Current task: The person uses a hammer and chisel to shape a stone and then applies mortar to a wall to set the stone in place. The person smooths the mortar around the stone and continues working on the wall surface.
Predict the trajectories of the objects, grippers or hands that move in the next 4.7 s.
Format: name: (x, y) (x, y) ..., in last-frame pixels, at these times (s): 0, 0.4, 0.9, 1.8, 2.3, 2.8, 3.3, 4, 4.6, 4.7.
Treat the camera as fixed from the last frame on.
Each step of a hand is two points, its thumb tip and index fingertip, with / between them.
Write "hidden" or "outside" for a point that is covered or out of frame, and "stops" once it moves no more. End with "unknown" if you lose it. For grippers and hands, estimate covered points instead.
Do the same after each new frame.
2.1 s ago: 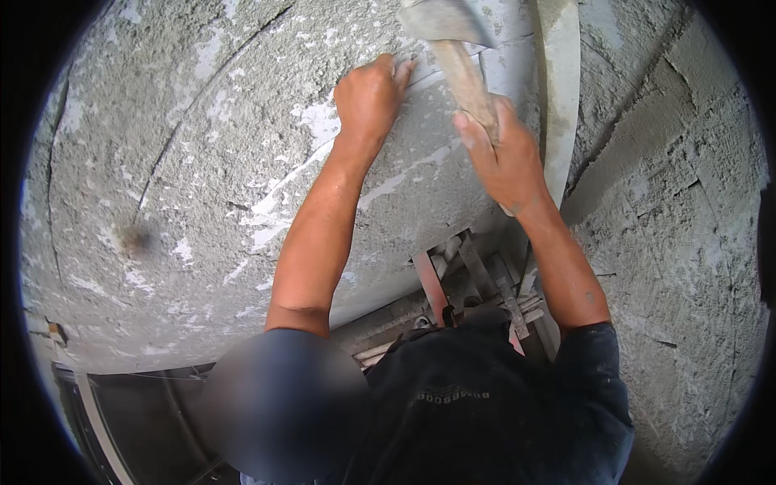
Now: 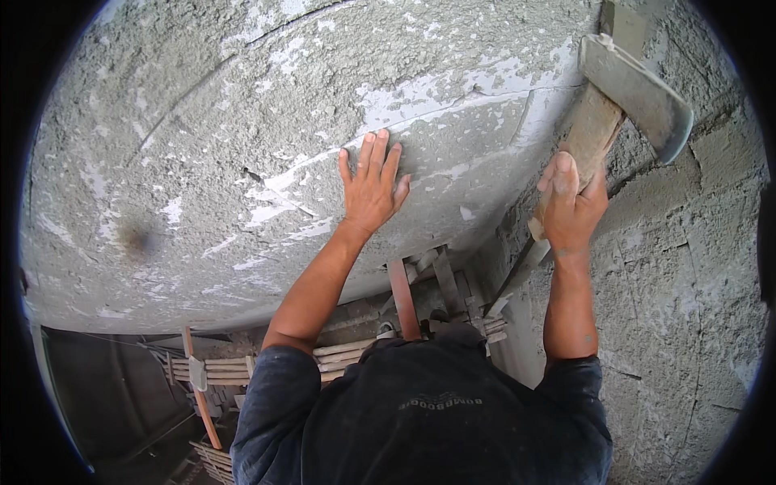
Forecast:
hatchet with wooden handle: (603, 115) (559, 164) (504, 149) (498, 256) (461, 257) (355, 202) (359, 202) (368, 218) (433, 241) (437, 245)
left hand: (405, 177)/(397, 147) (405, 161)/(396, 140) (403, 160)/(395, 138) (349, 200)/(303, 191) (356, 349)/(350, 346) (365, 401)/(366, 401) (356, 391)/(355, 386) (375, 357)/(374, 352) (380, 378)/(381, 374) (377, 378)/(379, 373)
right hand: (556, 156)/(563, 155) (515, 177)/(519, 166) (488, 170)/(499, 169) (485, 275)/(491, 279) (463, 281)/(471, 279) (366, 220)/(376, 196) (366, 230)/(387, 212) (379, 237)/(400, 217) (439, 258)/(459, 248) (442, 263)/(462, 254)

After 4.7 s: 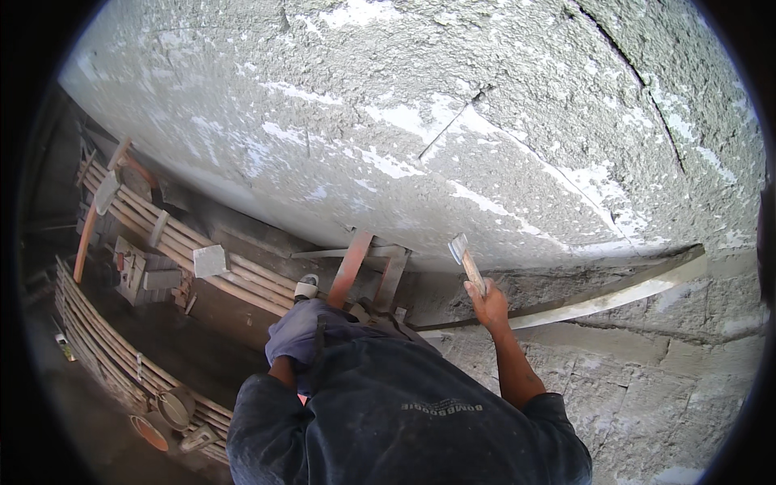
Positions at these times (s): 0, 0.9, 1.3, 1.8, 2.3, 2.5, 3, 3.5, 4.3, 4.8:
hatchet with wooden handle: (469, 266) (445, 284) (458, 280) (469, 288) (461, 288) (478, 281) (477, 277) (420, 203) (374, 175) (346, 175)
small metal nail: hidden hidden (329, 185) (431, 107) (411, 117) (412, 119) (412, 117) (416, 125) (420, 134) (418, 134)
left hand: (302, 332)/(304, 328) (243, 339)/(243, 337) (350, 178)/(344, 183) (450, 110)/(445, 112) (428, 116)/(425, 114) (429, 119)/(426, 119) (423, 116)/(423, 114) (426, 121)/(426, 117) (434, 129)/(433, 122) (435, 131)/(434, 121)
right hand: (468, 284)/(479, 286) (445, 303)/(453, 309) (456, 300)/(462, 302) (462, 307)/(464, 313) (451, 310)/(456, 308) (470, 304)/(475, 303) (469, 302)/(473, 299) (437, 247)/(469, 220) (395, 207)/(439, 196) (357, 220)/(407, 203)

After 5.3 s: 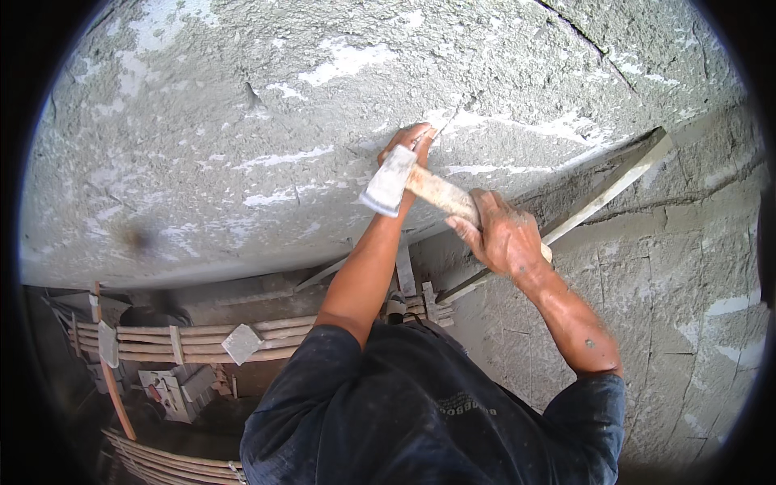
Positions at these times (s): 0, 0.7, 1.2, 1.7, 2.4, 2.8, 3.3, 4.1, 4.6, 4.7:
hatchet with wooden handle: (426, 187) (413, 217) (450, 164) (425, 226) (440, 189) (453, 165) (453, 173) (468, 299) (497, 266) (508, 233)
left hand: (428, 136)/(427, 127) (426, 135)/(407, 143) (428, 138)/(409, 143) (433, 167)/(415, 156) (439, 190)/(418, 164) (442, 185)/(424, 161) (442, 186)/(424, 163) (466, 167)/(456, 177) (461, 152)/(449, 165) (463, 147)/(448, 156)
right hand: (453, 222)/(479, 205) (449, 229)/(471, 202) (471, 199)/(496, 192) (451, 244)/(471, 204) (460, 211)/(484, 192) (470, 191)/(497, 182) (471, 197)/(495, 180) (474, 312)/(480, 317) (494, 281)/(493, 286) (503, 248)/(501, 254)

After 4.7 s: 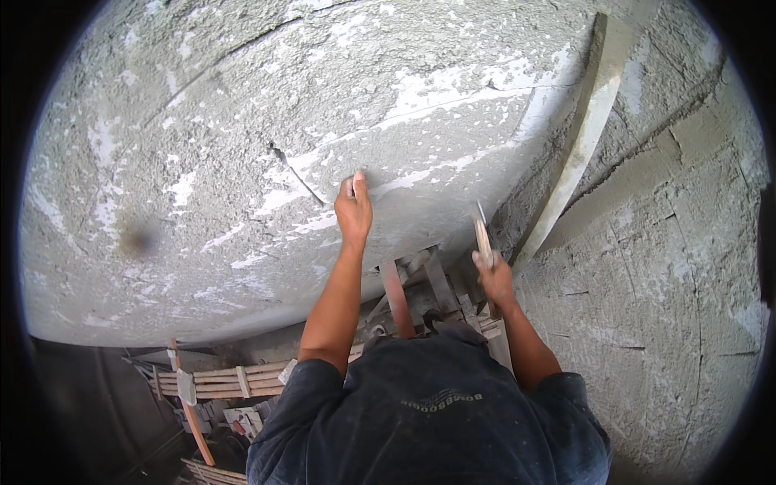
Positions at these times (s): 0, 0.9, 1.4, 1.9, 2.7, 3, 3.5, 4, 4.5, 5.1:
hatchet with wooden handle: (483, 236) (447, 250) (431, 256) (299, 245) (193, 187) (197, 178) (187, 195) (208, 259) (245, 288) (312, 290)
small white concrete block: (289, 372) (289, 372) (289, 372) (289, 372) (289, 372) (289, 372) (289, 372) (289, 372) (289, 372) (304, 373)
left hand: (360, 173)/(363, 184) (363, 424)/(364, 425) (350, 373)/(351, 374) (375, 431)/(381, 434) (322, 436)/(332, 440) (337, 439)/(348, 442) (371, 431)/(382, 434) (312, 434)/(321, 437) (282, 405)/(289, 410) (293, 379)/(300, 388)
right hand: (475, 255)/(484, 261) (518, 324)/(529, 321) (442, 274)/(450, 268) (310, 270)/(315, 252) (192, 212)/(195, 177) (197, 202)/(203, 169) (188, 218)/(188, 191) (208, 272)/(211, 264) (251, 299)/(254, 292) (316, 297)/(318, 292)

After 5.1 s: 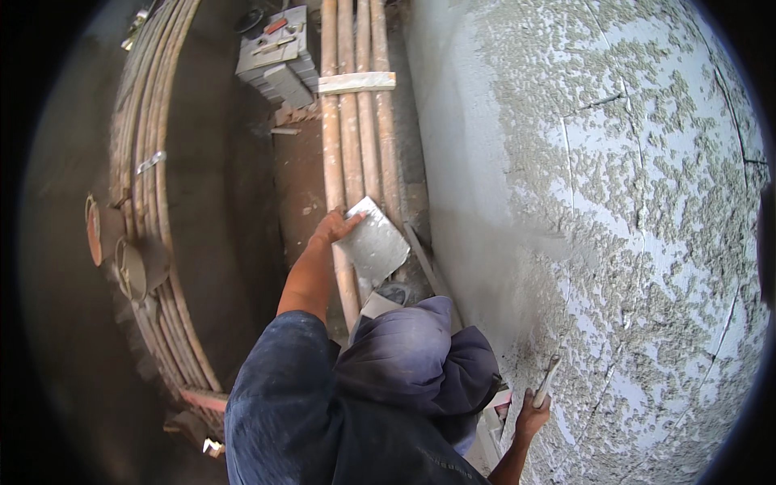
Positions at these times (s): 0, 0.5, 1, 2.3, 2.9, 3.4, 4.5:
hatchet with wooden handle: (544, 386) (529, 367) (525, 362) hidden hidden hidden hidden
small white concrete block: (372, 241) (374, 240) (388, 249) (162, 363) (63, 103) hidden hidden
left hand: (362, 216)/(338, 209) (372, 214)/(343, 212) (377, 246)/(365, 232) (193, 372)/(155, 343) (86, 150)/(78, 152) outside unknown
right hand: (531, 392)/(535, 395) (515, 375)/(521, 378) (511, 371)/(518, 375) unknown

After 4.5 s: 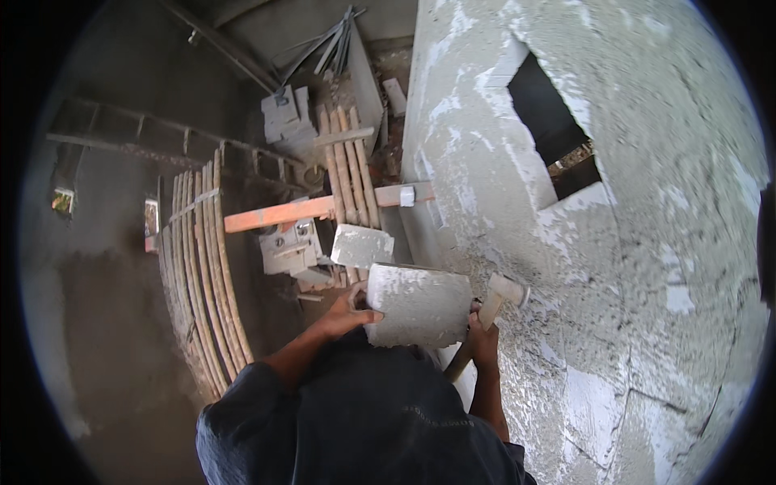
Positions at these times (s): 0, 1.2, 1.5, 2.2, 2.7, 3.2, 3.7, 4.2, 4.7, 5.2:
hatchet with wooden handle: (491, 309) (451, 303) (462, 309) (423, 258) (436, 253) (449, 285) (522, 265) (546, 260) (528, 247) (526, 234)
small white concrete block: (418, 307) (358, 202) stops
large mortar-coated concrete block: (363, 246) (363, 246) (363, 246) (362, 247) (367, 250) (374, 233) (410, 201) (488, 114) (518, 122) (521, 125)
left hand: (378, 316)/(374, 283) (355, 207)/(341, 209) (353, 197)/(341, 202) (339, 230)/(337, 236) (356, 251)/(346, 248) (363, 260)/(343, 233) (340, 225)/(327, 158) (383, 53)/(425, 61) (459, 41)/(486, 55) (475, 52)/(488, 63)
right hand: (472, 317)/(471, 310) (437, 306)/(442, 307) (449, 310)/(454, 312) (416, 267)/(421, 271) (425, 260)/(429, 263) (439, 284)/(447, 279) (488, 264)/(508, 244) (519, 217)/(559, 221) (513, 210)/(546, 214) (515, 197)/(545, 203)

